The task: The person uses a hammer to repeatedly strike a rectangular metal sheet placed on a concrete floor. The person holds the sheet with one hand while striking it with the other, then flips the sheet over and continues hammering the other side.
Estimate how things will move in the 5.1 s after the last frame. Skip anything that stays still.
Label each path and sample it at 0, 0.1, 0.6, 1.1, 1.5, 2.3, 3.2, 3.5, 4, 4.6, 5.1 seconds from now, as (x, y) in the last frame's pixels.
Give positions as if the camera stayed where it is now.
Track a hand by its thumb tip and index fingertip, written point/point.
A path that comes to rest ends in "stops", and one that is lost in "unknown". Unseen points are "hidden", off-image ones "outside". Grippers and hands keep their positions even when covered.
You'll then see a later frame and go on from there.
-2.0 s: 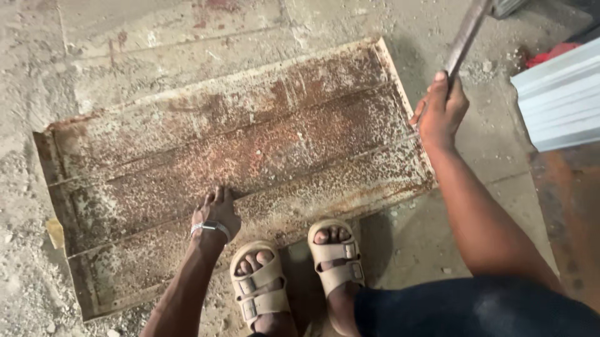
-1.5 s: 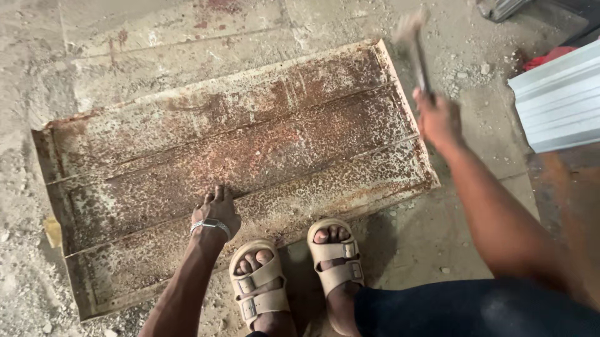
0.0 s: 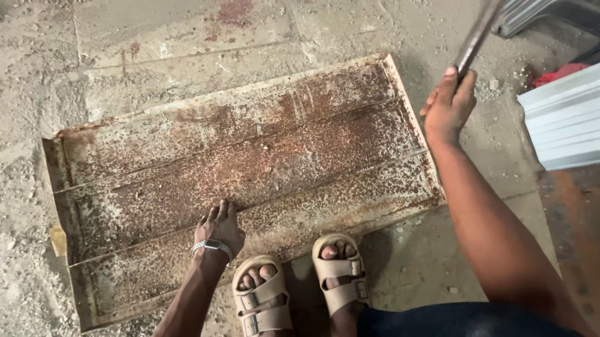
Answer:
metal-handled hammer: (478, 36) (481, 51) (464, 57) (394, 116) (413, 99) (368, 124) (355, 98) (328, 130) (339, 74) (298, 99) (285, 146)
rusty rectangular metal sheet: (246, 184) (245, 184) (241, 182) (247, 184) (247, 180) (255, 177) (260, 175) (258, 175) (261, 172) (264, 172) (266, 171)
right hand: (449, 72)/(443, 76) (443, 90)/(457, 83) (445, 95)/(443, 105) (407, 134)/(416, 143) (403, 133)/(411, 133) (371, 153)/(379, 159) (366, 142)/(374, 152) (331, 156)/(339, 162) (334, 131)/(333, 143) (316, 147)/(319, 159) (308, 173)/(318, 182)

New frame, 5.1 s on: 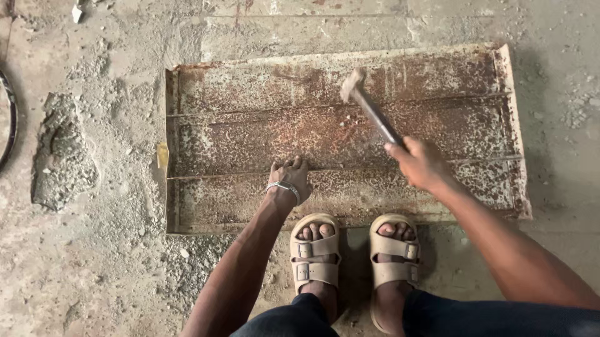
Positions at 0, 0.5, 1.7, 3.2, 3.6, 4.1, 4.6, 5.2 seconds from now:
metal-handled hammer: (375, 115) (364, 118) (374, 21) (307, 88) (325, 117) (335, 139) (346, 79) (423, 32)
left hand: (311, 186)/(305, 157) (309, 186)/(304, 160) (285, 175)/(266, 147) (266, 186)/(240, 155) (264, 185)/(239, 154) (272, 184)/(240, 155) (305, 177)/(280, 157) (307, 184)/(283, 149)
right hand: (392, 146)/(398, 158) (375, 149)/(385, 150) (354, 77)/(351, 85) (323, 117)/(332, 114) (347, 137)/(362, 147) (357, 154)/(372, 154) (353, 113)/(359, 119) (407, 79)/(404, 88)

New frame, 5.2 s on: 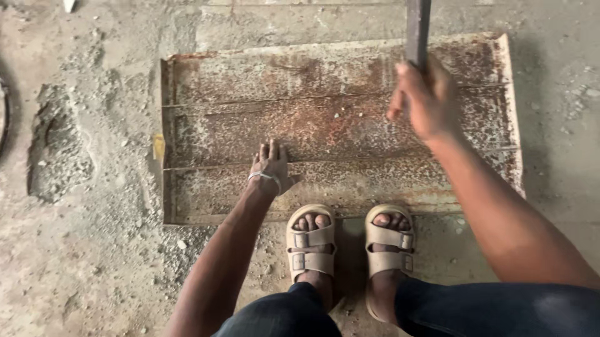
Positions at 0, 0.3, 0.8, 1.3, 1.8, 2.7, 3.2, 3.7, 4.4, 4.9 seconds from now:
metal-handled hammer: (418, 19) (366, 126) (394, 13) (367, 77) (359, 128) (396, 93) (397, 106) (446, 74) (499, 72) (502, 73)
rusty rectangular metal sheet: (339, 128) (341, 131) (352, 124) (356, 129) (352, 126) (337, 132) (336, 129) (338, 128) (329, 128) (326, 122)
left hand: (303, 175)/(280, 140) (302, 179)/(281, 145) (296, 178)/(278, 144) (297, 179)/(284, 144) (288, 179)/(281, 146) (287, 179)/(282, 144) (286, 177)/(282, 143) (289, 176)/(282, 143) (290, 177)/(282, 146) (294, 168)/(286, 154)
right hand: (401, 67)/(399, 76) (379, 153)/(389, 160) (379, 91)/(380, 100) (385, 115)/(396, 127) (376, 147)/(398, 161) (412, 125)/(421, 147) (409, 134)/(419, 145) (436, 114)/(437, 134) (472, 107)/(466, 113) (492, 125)/(485, 140)

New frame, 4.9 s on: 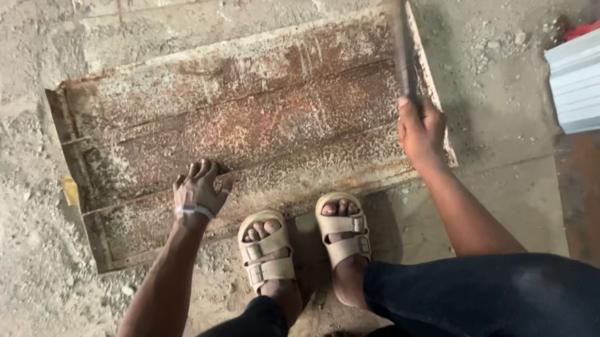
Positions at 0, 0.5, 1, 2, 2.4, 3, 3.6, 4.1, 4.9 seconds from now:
metal-handled hammer: (402, 51) (391, 92) (394, 86) (435, 85) (428, 85) (464, 37) (441, 28) (360, 108) (310, 97)
rusty rectangular metal sheet: (255, 129) (250, 137) (255, 139) (245, 142) (245, 142) (257, 137) (260, 137) (263, 138) (271, 131)
right hand: (404, 104)/(403, 118) (398, 128)/(403, 148) (391, 122)/(395, 133) (437, 120)/(437, 143) (428, 104)/(435, 119) (432, 80)/(429, 95) (421, 79)/(413, 88) (365, 136)/(377, 146) (326, 131)/(338, 140)

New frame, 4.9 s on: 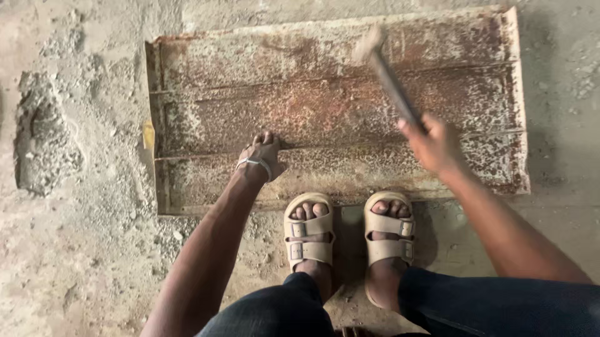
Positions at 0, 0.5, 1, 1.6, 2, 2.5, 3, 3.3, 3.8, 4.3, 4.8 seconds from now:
metal-handled hammer: (391, 84) (372, 108) (439, 159) (457, 163) (544, 207) (488, 173) (515, 173) (598, 155) (581, 164) outside outside
left hand: (284, 165)/(274, 134) (286, 167)/(277, 139) (290, 179)/(273, 140) (285, 180)/(275, 144) (286, 180)/(276, 143) (289, 188)/(278, 145) (288, 163)/(283, 143) (287, 164)/(283, 146) (288, 167)/(283, 145) (282, 164)/(281, 145) (291, 192)/(283, 144)
right hand: (400, 122)/(408, 134) (383, 132)/(396, 142) (443, 189)/(433, 201) (444, 166)/(429, 179) (521, 210)/(505, 227) (459, 198)/(466, 185) (489, 168)/(478, 185) (554, 134)/(525, 149) (514, 151)/(514, 156) (544, 181)/(550, 172) (424, 198)/(424, 144)

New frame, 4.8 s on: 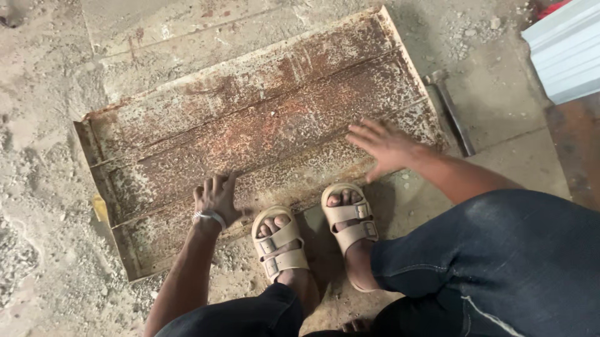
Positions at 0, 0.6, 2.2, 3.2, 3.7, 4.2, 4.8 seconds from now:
rusty rectangular metal sheet: (264, 138) (270, 137) outside hidden hidden (239, 18) (230, 19)
left hand: (251, 214)/(230, 173) (237, 243)/(242, 225) outside unknown
right hand: (366, 179)/(350, 134) (370, 178)/(359, 173) outside unknown

